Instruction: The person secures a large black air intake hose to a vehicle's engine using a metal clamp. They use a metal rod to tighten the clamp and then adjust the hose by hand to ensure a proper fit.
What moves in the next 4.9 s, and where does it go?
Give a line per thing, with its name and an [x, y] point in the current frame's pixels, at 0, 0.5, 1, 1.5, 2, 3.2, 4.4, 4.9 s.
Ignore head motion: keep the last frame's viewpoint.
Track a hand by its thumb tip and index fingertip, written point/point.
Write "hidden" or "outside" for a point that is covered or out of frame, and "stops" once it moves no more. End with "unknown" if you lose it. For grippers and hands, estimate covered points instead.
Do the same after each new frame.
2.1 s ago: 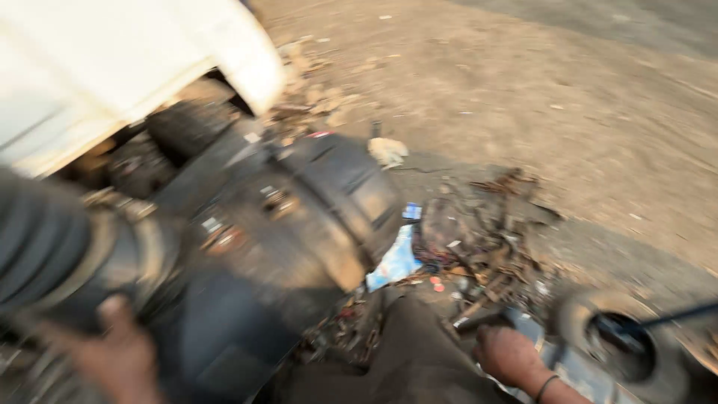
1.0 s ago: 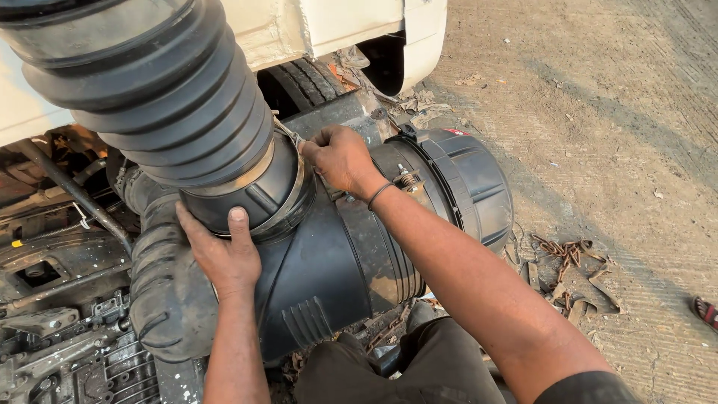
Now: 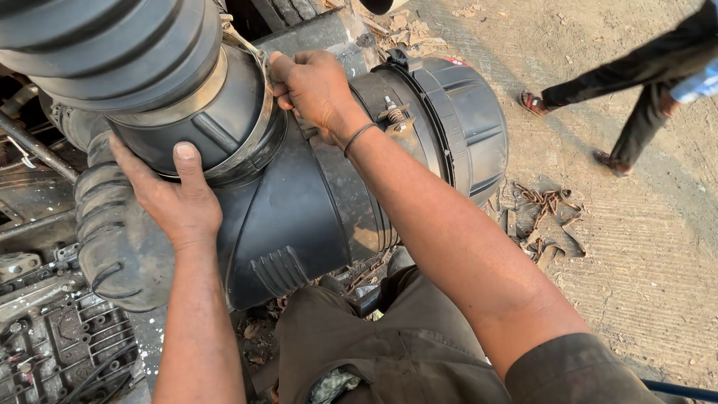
metal band hose clamp: [263, 121] [273, 130] [243, 142] [238, 152] [258, 188] [273, 162] [253, 149] [239, 149]
left hand: [189, 145]/[112, 141] [185, 148]/[108, 141] [66, 121]/[103, 85] [51, 92]/[115, 61] [61, 147]/[104, 119] [195, 165]/[129, 176] [249, 179]/[131, 190] [237, 179]/[119, 193]
right hand: [271, 58]/[280, 89] [282, 75]/[294, 94] [273, 81]/[286, 93] [275, 98]/[276, 104] [285, 91]/[271, 88] [294, 115]/[314, 125] [274, 128]/[289, 131] [265, 127]/[261, 80]

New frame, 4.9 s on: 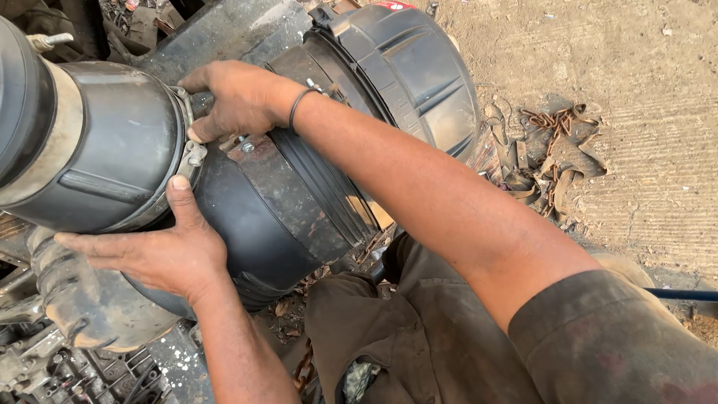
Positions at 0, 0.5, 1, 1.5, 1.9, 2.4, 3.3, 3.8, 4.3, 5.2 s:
metal band hose clamp: [191, 159] [190, 164] [185, 168] [182, 158] [176, 166] [171, 168] [168, 175] [191, 166] [217, 149] [230, 144]
left hand: [188, 199]/[61, 249] [191, 200]/[62, 252] [196, 201]/[62, 253] [186, 208]/[55, 261] [181, 205]/[44, 264] [176, 204]/[38, 267] [180, 206]/[34, 259] [192, 189]/[69, 236] [61, 261]/[68, 236] [25, 187]/[19, 165]
right hand: [196, 139]/[182, 82] [190, 151]/[185, 84] [200, 157]/[194, 86] [187, 133]/[183, 89] [182, 146]/[173, 95] [172, 148]/[167, 101] [176, 164]/[182, 112] [199, 161]/[189, 88] [213, 144]/[213, 83] [229, 143]/[230, 78]

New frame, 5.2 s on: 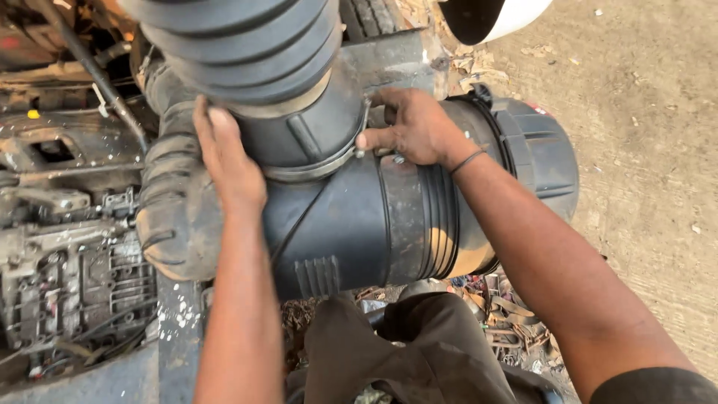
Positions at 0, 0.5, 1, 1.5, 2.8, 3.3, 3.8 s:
left hand: [212, 106]/[194, 87] [338, 161]/[209, 135] [346, 153]/[216, 130] [333, 168]/[209, 143] [323, 166]/[206, 145] [346, 152]/[216, 136] [338, 153]/[214, 121]
right hand: [360, 148]/[377, 100] [353, 146]/[365, 105] [374, 103]/[368, 101] [344, 78]/[353, 87] unknown

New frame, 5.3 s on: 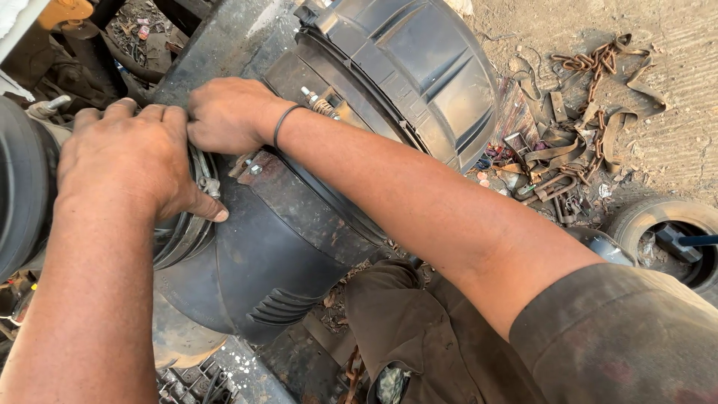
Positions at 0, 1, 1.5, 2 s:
left hand: [221, 222]/[167, 123] [201, 216]/[182, 119] [200, 215]/[180, 122] [200, 214]/[181, 131]
right hand: [194, 131]/[209, 131] [212, 184]/[231, 154] [282, 253]/[289, 244] [380, 324]/[386, 318]

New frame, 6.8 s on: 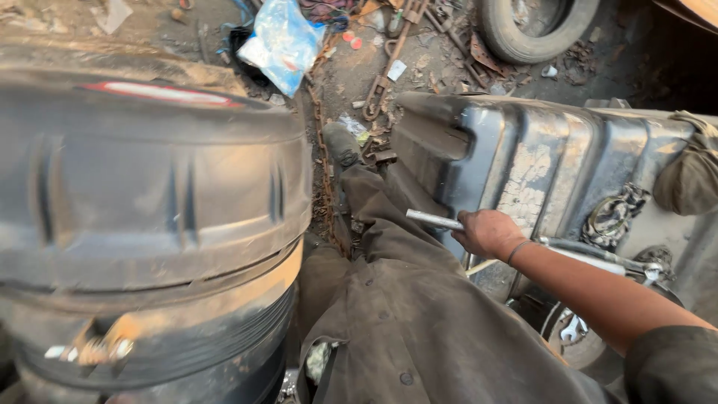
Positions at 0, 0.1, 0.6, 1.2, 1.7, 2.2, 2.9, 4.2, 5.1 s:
metal band hose clamp: hidden hidden outside outside outside outside outside [81, 396] [82, 396]
long metal rod: [510, 241] [496, 240] [445, 264] [401, 295] [316, 365] [291, 370] [329, 367] [295, 401] [298, 401]
left hand: [138, 401]/[51, 346] outside/[42, 368] outside/[53, 382] [109, 395]/[32, 354] [105, 395]/[25, 345] outside [106, 395]/[1, 350] [62, 383]/outside [61, 375]/outside
right hand: [454, 234]/[467, 226] [447, 238]/[455, 224] [419, 285]/[423, 266] [384, 317]/[369, 295] [307, 387]/[285, 365] [289, 393]/[275, 362] [315, 389]/[282, 351] outside/[237, 391] outside/[236, 399]

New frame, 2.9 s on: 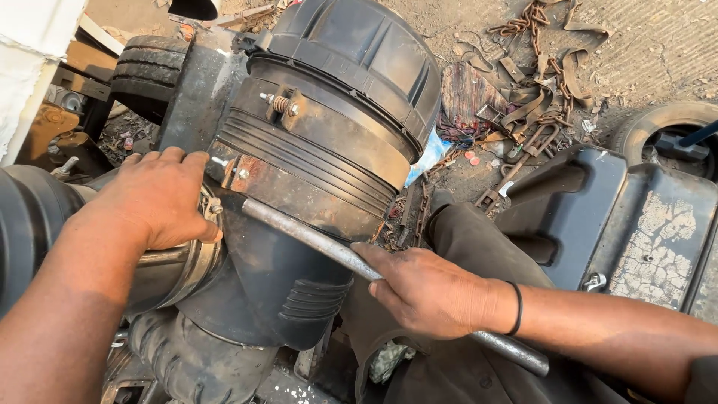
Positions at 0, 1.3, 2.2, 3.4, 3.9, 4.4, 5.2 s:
metal band hose clamp: [210, 219] [203, 220] [202, 222] [204, 222] [210, 209] [210, 209] [205, 191]
long metal rod: [395, 283] [347, 308] [349, 314] [387, 262] [364, 140] [350, 151] [348, 153]
left hand: [214, 233]/[196, 158] [199, 208]/[183, 154] [202, 202]/[183, 155] [217, 235]/[170, 176] [242, 269]/[205, 230] [268, 309]/[254, 305] [265, 327]/[278, 297]
right hand: [375, 292]/[358, 248] [326, 307]/[304, 271] [322, 304]/[299, 279] [367, 271]/[341, 237] [338, 149]/[322, 134] [321, 156]/[290, 155] [325, 172]/[287, 158]

